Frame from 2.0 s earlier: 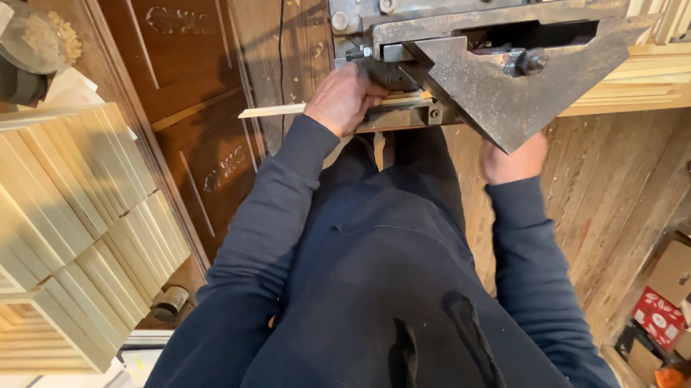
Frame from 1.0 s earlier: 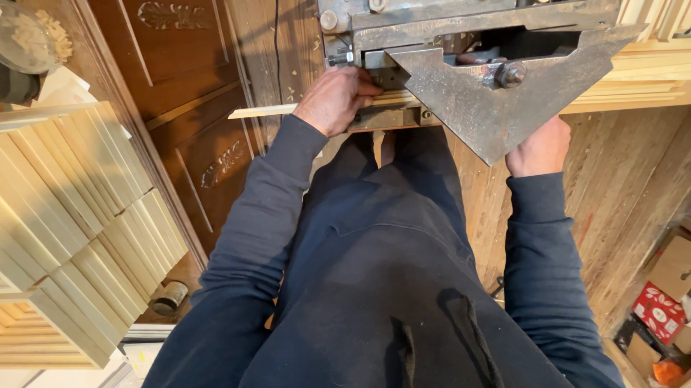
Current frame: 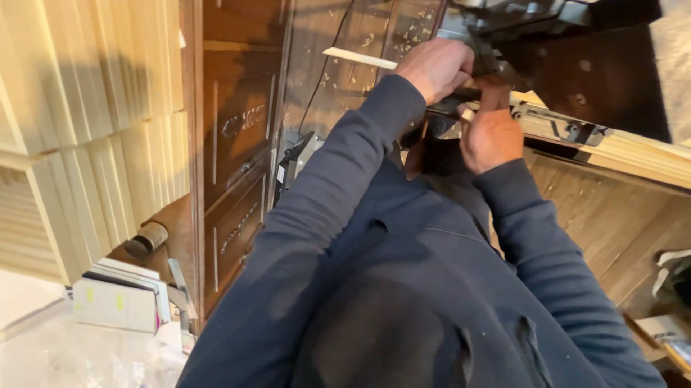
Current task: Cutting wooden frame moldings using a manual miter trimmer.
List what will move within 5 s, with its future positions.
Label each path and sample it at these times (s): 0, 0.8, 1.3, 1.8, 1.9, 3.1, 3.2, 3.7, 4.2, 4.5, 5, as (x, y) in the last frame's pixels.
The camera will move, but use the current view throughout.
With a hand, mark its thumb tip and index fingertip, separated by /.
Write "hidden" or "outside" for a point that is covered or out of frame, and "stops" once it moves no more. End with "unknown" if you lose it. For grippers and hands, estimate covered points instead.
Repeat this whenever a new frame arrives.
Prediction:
thin wooden molding strip: (391, 66) (410, 77) (408, 76) (410, 76) (411, 76) (422, 70) (425, 71) (433, 70) (452, 70) (401, 56) (488, 73)
small wooden block: (468, 113) (464, 105) (466, 106) (469, 108) (470, 107) (475, 104) (477, 105) (480, 105) (482, 104) (478, 101) (534, 149)
left hand: (465, 80)/(461, 71) (319, 68)/(316, 47) (334, 61)/(333, 51) (335, 60)/(334, 52) (335, 59)/(335, 51) (335, 57)/(333, 48) (335, 56)/(333, 47) (332, 53)/(333, 46) (363, 30)/(374, 19) (481, 69)/(484, 58) (474, 74)/(479, 62)
right hand: (460, 113)/(477, 80) (459, 102)/(470, 85) (462, 103)/(472, 88) (463, 104)/(474, 88) (464, 104)/(476, 88) (468, 103)/(480, 82) (469, 104)/(481, 82) (475, 104)/(489, 78) (479, 104)/(496, 74) (473, 101)/(497, 73) (529, 131)/(527, 117)

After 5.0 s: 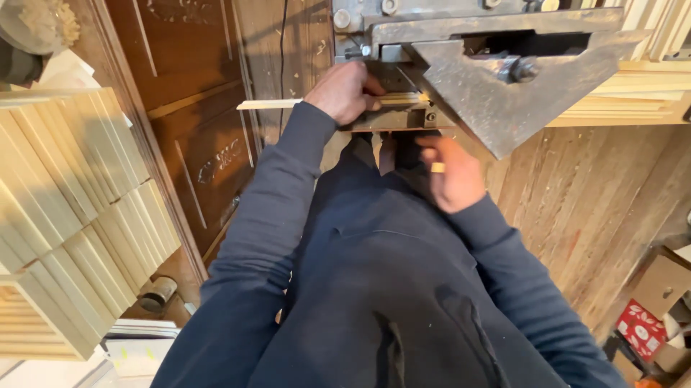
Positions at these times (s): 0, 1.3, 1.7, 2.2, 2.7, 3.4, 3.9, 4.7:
small wooden block: (437, 167) hidden (559, 105) (558, 108) (562, 110) hidden hidden hidden
right hand: (429, 151)/(425, 138) (544, 96)/(536, 84) (546, 92)/(542, 87) (553, 90)/(539, 95) (555, 93)/(540, 98) (532, 110)/(533, 100) (496, 93)/(501, 79) (489, 106)/(494, 85)

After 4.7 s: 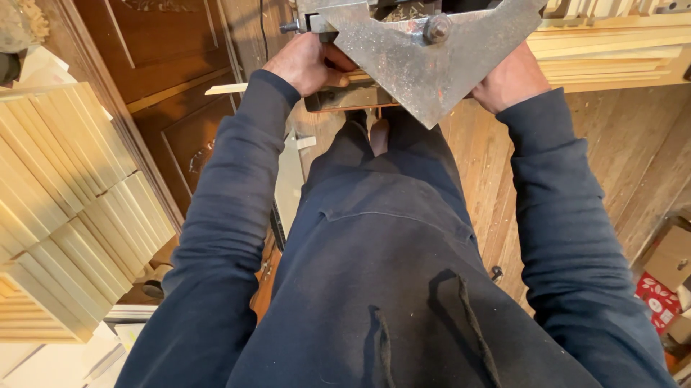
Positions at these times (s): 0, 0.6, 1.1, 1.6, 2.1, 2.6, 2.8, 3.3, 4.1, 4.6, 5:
thin wooden molding strip: (356, 78) (355, 81) (231, 90) (355, 81) (353, 79) (352, 78) (352, 77) (354, 79) (350, 82) (350, 77) (352, 72)
right hand: (457, 75)/(461, 51) (460, 80)/(462, 60) (460, 78)/(464, 58) (456, 79)/(459, 59) (443, 79)/(449, 53) (447, 74)/(450, 52) (445, 76)/(450, 52) (441, 77)/(450, 54) (458, 91)/(459, 70) (437, 75)/(449, 46) (444, 75)/(448, 47)

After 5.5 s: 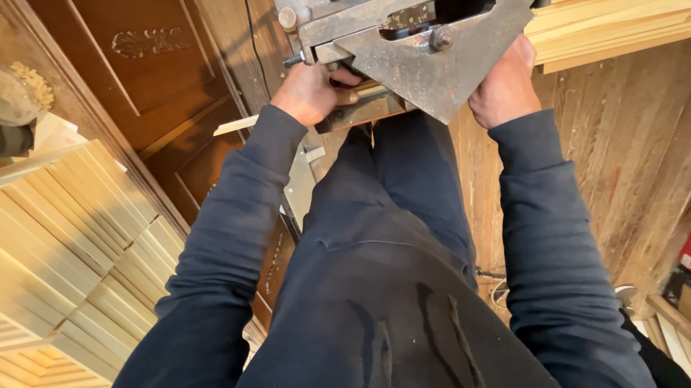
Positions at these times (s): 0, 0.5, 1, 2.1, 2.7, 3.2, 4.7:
thin wooden molding strip: (365, 91) (365, 92) (367, 92) (368, 93) (241, 137) (239, 139) (366, 97)
right hand: (465, 68)/(461, 50) (469, 65)/(465, 49) (468, 67)/(466, 53) (472, 73)/(465, 56) (459, 77)/(465, 65) stops

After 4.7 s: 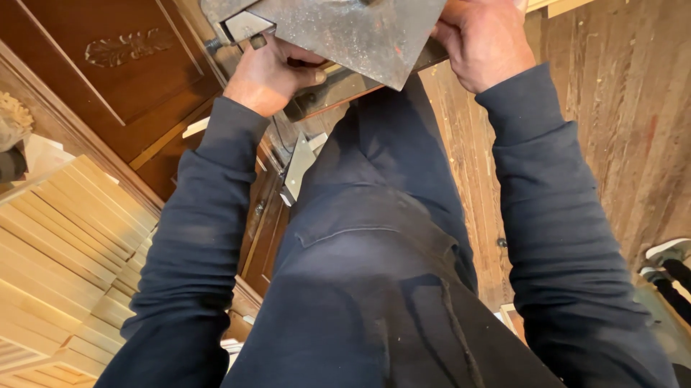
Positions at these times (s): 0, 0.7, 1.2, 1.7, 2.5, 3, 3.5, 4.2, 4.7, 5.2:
thin wooden molding strip: (331, 70) (334, 70) (331, 70) (334, 72) (335, 71) (334, 74) (334, 72) (342, 88) (335, 75) (331, 82)
right hand: (437, 30)/(427, 20) (450, 39)/(432, 22) (444, 44)/(434, 23) (449, 44)/(436, 27) (454, 40)/(437, 28) (447, 47)/(434, 34) (443, 46)/(433, 33) (445, 50)/(442, 37) (431, 45)/(432, 9) (429, 50)/(431, 14)

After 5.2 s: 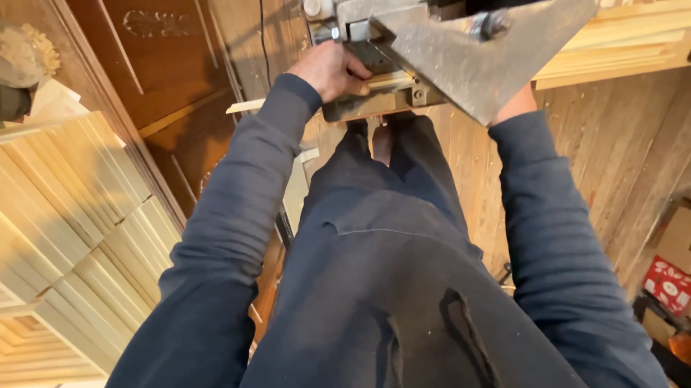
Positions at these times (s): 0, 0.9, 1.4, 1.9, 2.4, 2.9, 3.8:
right hand: (467, 72)/(473, 43) (466, 75)/(475, 51) (470, 75)/(476, 53) (466, 75)/(474, 52) (472, 75)/(478, 52) (492, 72)/(496, 59) (413, 98)/(418, 96)

